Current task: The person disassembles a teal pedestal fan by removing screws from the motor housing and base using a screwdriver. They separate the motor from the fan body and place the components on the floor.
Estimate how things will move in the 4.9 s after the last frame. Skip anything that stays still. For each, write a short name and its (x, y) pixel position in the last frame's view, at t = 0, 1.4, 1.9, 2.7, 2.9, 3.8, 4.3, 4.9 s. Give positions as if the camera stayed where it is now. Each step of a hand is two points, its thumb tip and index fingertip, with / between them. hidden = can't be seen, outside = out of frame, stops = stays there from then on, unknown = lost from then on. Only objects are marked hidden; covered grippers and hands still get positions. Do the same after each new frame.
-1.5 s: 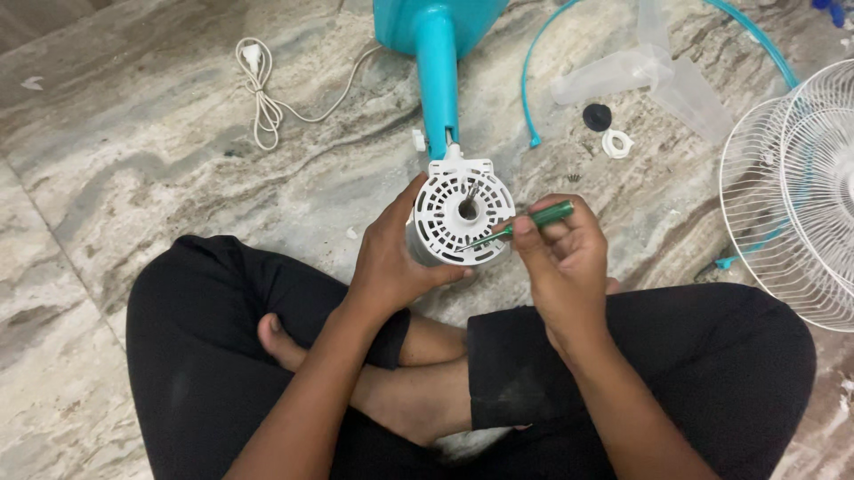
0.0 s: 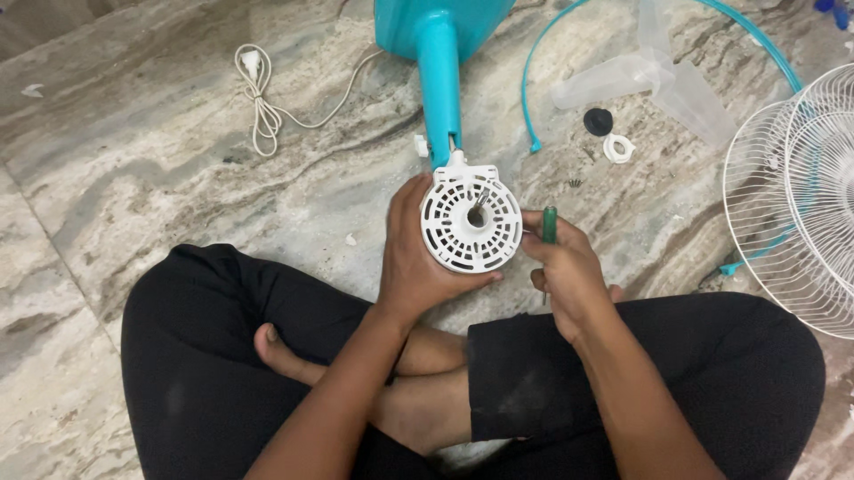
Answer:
green-handled screwdriver: (548, 243) (538, 227) (540, 231) (529, 227) (530, 228) (523, 226) (564, 183) (550, 195)
round white slotted motor cover: (471, 224) (453, 206) stops
left hand: (498, 276)/(427, 177) (497, 234)/(418, 178) (494, 239)/(403, 180) (500, 237)/(406, 181) (497, 232)/(400, 178) (496, 228)/(415, 175) (501, 230)/(420, 174) (498, 230)/(422, 174)
right hand: (524, 240)/(508, 220) (502, 217)/(492, 201) (515, 215)/(506, 217) (482, 225)/(489, 220) (493, 214)/(504, 214) (506, 211)/(492, 199) (568, 169)/(570, 164) (550, 176)/(556, 172)

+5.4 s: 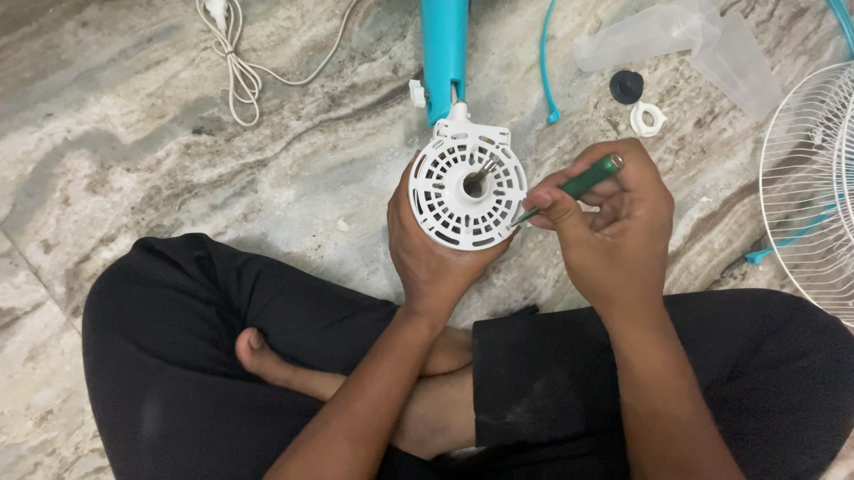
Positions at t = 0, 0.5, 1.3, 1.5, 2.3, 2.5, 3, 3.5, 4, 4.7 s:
green-handled screwdriver: (571, 189) (562, 185) (583, 198) (566, 206) (561, 202) (562, 199) (566, 208) (616, 186) (569, 203) (561, 222)
round white slotted motor cover: (468, 192) (467, 190) (467, 186) (465, 187) (476, 189) (477, 190) (476, 181) (505, 175) (510, 175) (504, 170)
left hand: (513, 225)/(421, 156) (512, 222)/(425, 155) (510, 219)/(425, 159) (511, 220)/(432, 161) (516, 227)/(422, 152) (514, 226)/(422, 153) (507, 226)/(424, 150) (515, 245)/(446, 144) (516, 233)/(459, 142) (519, 230)/(455, 143)
right hand: (540, 181)/(571, 167) (553, 156)/(570, 159) (573, 164)/(567, 171) (534, 186)/(521, 214) (533, 194)/(525, 216) (537, 190)/(529, 208) (531, 186)/(526, 197) (609, 158)/(602, 139) (556, 192)/(585, 189) (545, 201)/(559, 211)

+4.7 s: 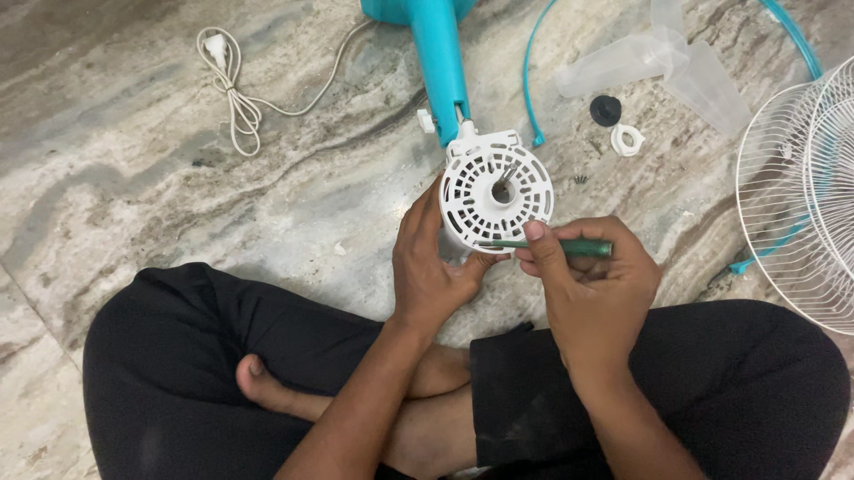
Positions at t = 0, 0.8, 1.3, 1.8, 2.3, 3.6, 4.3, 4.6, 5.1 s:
green-handled screwdriver: (552, 247) (541, 253) (559, 252) (546, 258) (551, 257) (571, 285) (569, 265) (563, 265) (575, 246)
right hand: (537, 227)/(550, 236) (547, 223)/(546, 243) (548, 222)/(556, 244) (525, 233)/(535, 251) (534, 225)/(541, 250) (620, 200)/(591, 229) (520, 227)/(548, 207) (517, 226)/(541, 212) (518, 217)/(548, 189)

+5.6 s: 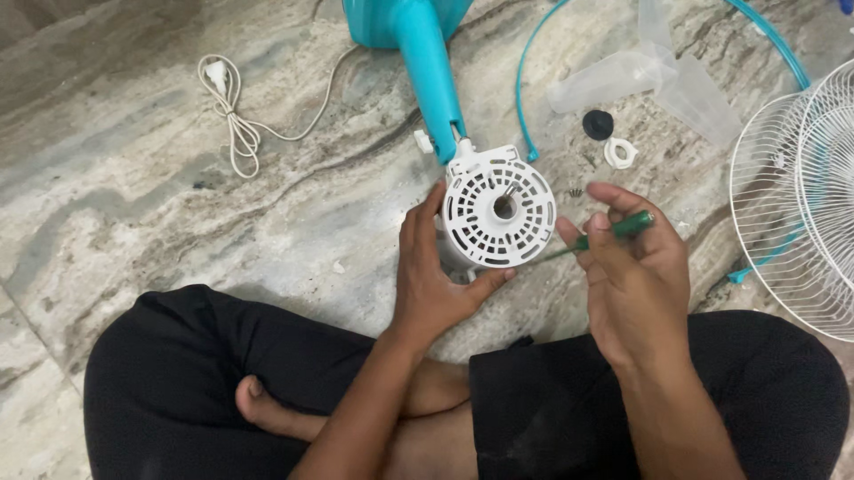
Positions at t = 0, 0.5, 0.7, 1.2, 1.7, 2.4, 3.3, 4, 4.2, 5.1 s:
green-handled screwdriver: (595, 237) (552, 250) (545, 251) (543, 273) (542, 275) (534, 266) (584, 187) (598, 185) (616, 177) (601, 167)
left hand: (516, 276)/(439, 182) (513, 277)/(444, 178) (512, 279)/(443, 180) (512, 284)/(445, 179) (514, 283)/(446, 179) (512, 280)/(443, 180) (515, 273)/(447, 181) (512, 265)/(442, 179) (515, 265)/(448, 182) (517, 277)/(455, 213)
right hand: (593, 218)/(592, 198) (559, 235)/(557, 238) (544, 244)/(548, 236) (526, 270)/(533, 255) (523, 271)/(530, 261) (540, 253)/(542, 251) (536, 215)/(552, 205) (518, 198)/(561, 191) (522, 196)/(573, 196) (543, 187)/(563, 193)

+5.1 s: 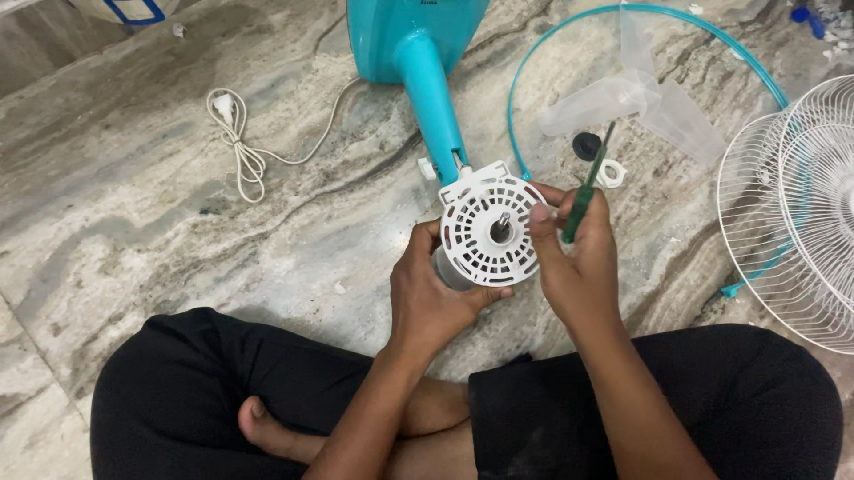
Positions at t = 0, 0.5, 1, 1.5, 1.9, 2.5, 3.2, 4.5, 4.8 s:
green-handled screwdriver: (587, 189) (564, 292) (534, 294) (539, 286) (530, 284) (534, 282) (522, 288) (401, 254) (258, 226)
teal fan body with motor: (431, 112) (435, 113) (437, 117) (439, 119) (437, 114) (436, 110) (431, 116) (369, 110) (363, 92)
round white slotted motor cover: (496, 229) (509, 236) (512, 239) (509, 239) (500, 227) (506, 223) (495, 227) (380, 229) (364, 281)
left hand: (513, 293)/(453, 234) (516, 302)/(460, 200) (522, 305)/(465, 207) (518, 300)/(462, 211) (510, 285)/(452, 199) (504, 284)/(451, 222) (485, 278)/(456, 255) (366, 258)/(335, 247) (362, 260)/(345, 250)
right hand: (535, 208)/(554, 214) (549, 298)/(540, 275) (538, 303)/(537, 301) (534, 285)/(533, 280) (530, 275)/(518, 284) (529, 275)/(518, 286) (510, 279)/(500, 283) (408, 270)/(403, 245) (261, 245)/(280, 224)

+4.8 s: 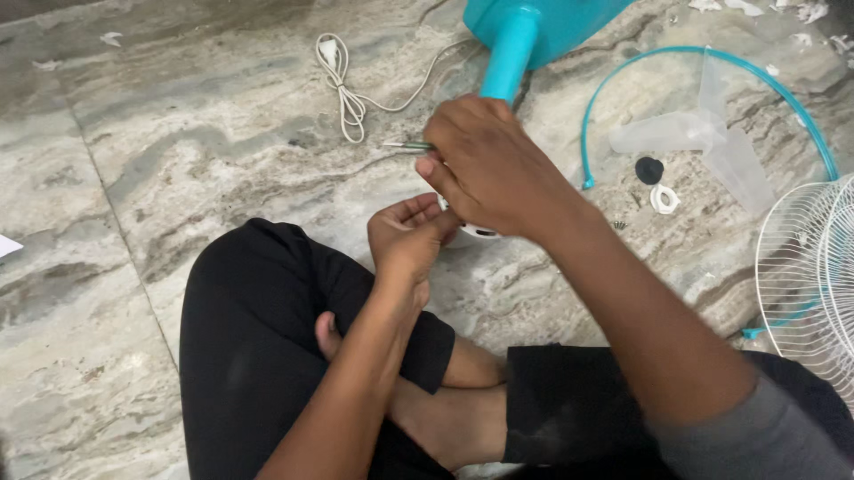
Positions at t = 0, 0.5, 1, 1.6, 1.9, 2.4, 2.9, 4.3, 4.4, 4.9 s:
green-handled screwdriver: (422, 147) (411, 174) (462, 154) (517, 132) (551, 172) (524, 145) (434, 148) (398, 218) (393, 236) (428, 190)
teal fan body with motor: (510, 61) (507, 71) (518, 75) (542, 79) (592, 114) (587, 114) (583, 115) (582, 114) (585, 113) (598, 121)
round white slotted motor cover: (472, 224) (502, 228) (493, 212) (482, 202) (499, 224) (489, 218) (496, 221) (497, 239) (486, 231) (522, 232)
left hand: (462, 211)/(441, 201) (483, 226)/(471, 215) (468, 225)/(449, 211) (487, 260)/(444, 168) (493, 281)/(470, 182) (508, 271)/(458, 183) (505, 258)/(466, 186) (503, 267)/(470, 224) (502, 260)/(476, 222) (509, 277)/(454, 195)
right hand: (422, 163)/(437, 150) (409, 185)/(440, 185) (428, 147)/(458, 155) (478, 167)/(520, 163) (511, 189)/(542, 196) (512, 168)/(523, 164) (465, 178)/(452, 170) (401, 234)/(436, 213) (408, 245)/(431, 217) (426, 219)/(470, 194)

